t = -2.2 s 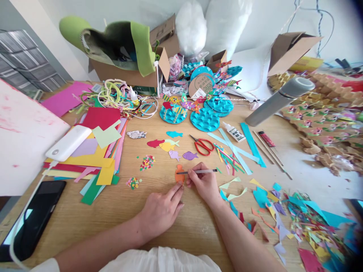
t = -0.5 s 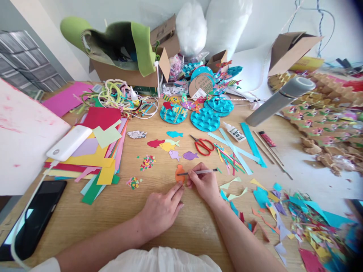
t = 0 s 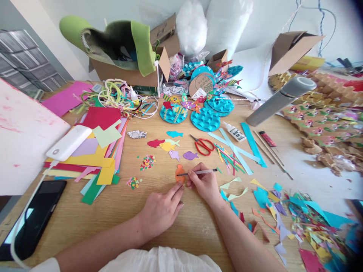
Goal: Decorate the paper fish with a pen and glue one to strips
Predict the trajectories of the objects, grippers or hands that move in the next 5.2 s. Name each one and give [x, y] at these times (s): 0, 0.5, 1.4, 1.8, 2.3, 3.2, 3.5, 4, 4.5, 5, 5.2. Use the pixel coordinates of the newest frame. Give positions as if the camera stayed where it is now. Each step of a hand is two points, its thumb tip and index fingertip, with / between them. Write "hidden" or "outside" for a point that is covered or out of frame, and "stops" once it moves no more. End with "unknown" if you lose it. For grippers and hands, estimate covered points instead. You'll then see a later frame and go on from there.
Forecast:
pen with black tip: [197, 172] [197, 173] [197, 173] [197, 173] [197, 174] [197, 175] [202, 173] [204, 171] [202, 172] stops
left hand: [181, 203]/[183, 188] [181, 203]/[183, 189] [180, 203]/[183, 189] [180, 203]/[183, 189] [180, 203]/[183, 189] [180, 204]/[183, 188] [181, 202]/[183, 189] [182, 198]/[182, 184] [180, 194]/[180, 183] stops
right hand: [186, 169]/[193, 174] [186, 170]/[193, 175] [186, 172]/[193, 175] [186, 172]/[192, 175] [186, 173]/[193, 176] [186, 174]/[193, 176] [193, 169]/[197, 174] [194, 168]/[195, 169] [191, 169]/[197, 173] stops

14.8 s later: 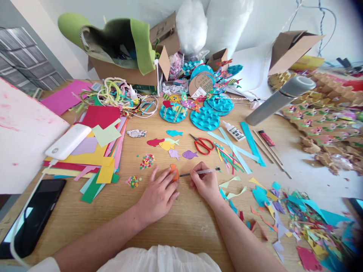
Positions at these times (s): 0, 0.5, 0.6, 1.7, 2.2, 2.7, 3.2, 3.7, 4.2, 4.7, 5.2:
orange paper fish: [175, 173] [175, 173] [175, 173] [175, 173] [175, 173] [175, 173] [176, 173] [179, 174] [182, 176] stops
right hand: [188, 171]/[194, 174] [187, 171]/[194, 174] [188, 170]/[194, 174] [188, 170]/[194, 174] [187, 169]/[194, 173] [188, 168]/[195, 173] [189, 171]/[182, 165] [192, 171]/[185, 167] [191, 171]/[185, 164] [193, 166]/[191, 169] [186, 169]/[192, 173]

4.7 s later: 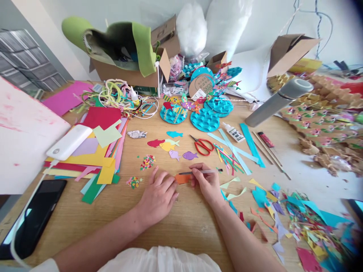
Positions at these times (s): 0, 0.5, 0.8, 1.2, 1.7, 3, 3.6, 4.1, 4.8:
right hand: [193, 167]/[191, 169] [186, 170]/[193, 174] [186, 170]/[193, 174] [187, 170]/[193, 174] [187, 170]/[194, 174] stops

